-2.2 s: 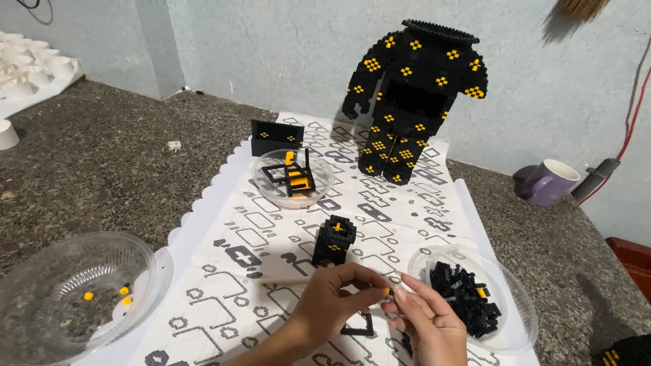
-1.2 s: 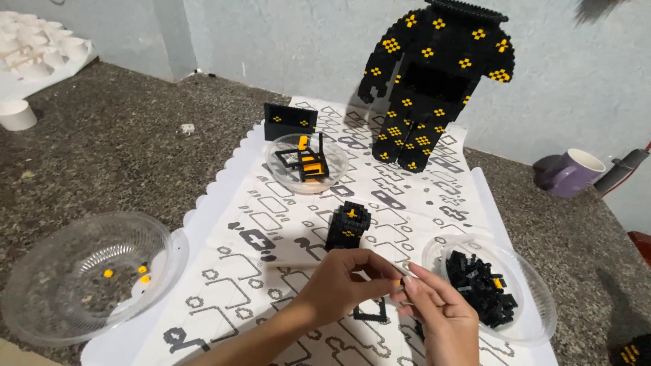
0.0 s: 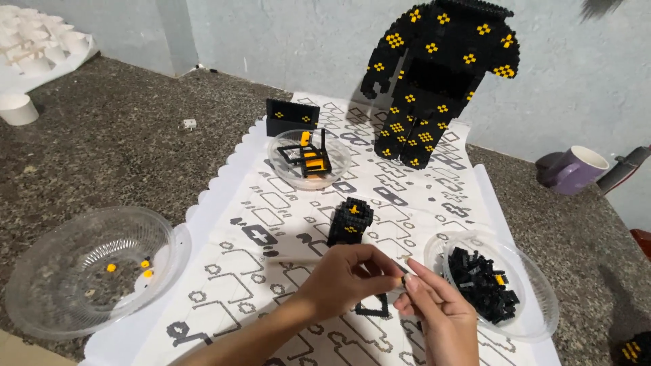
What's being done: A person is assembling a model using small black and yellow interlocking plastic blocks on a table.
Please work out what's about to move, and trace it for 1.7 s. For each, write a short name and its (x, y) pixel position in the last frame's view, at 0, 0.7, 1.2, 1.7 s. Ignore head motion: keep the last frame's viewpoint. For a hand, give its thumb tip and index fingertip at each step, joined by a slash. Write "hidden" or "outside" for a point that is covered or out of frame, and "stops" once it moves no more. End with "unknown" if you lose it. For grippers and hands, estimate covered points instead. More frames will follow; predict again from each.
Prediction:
small yellow and black block piece: (404, 281) (383, 286) (379, 282) (376, 268)
left hand: (399, 280)/(398, 280) (354, 263)/(352, 260) (342, 256)/(349, 256) (344, 263)/(348, 269)
right hand: (408, 282)/(410, 261) (386, 292)/(380, 275) (382, 285)/(377, 274) (379, 270)/(374, 267)

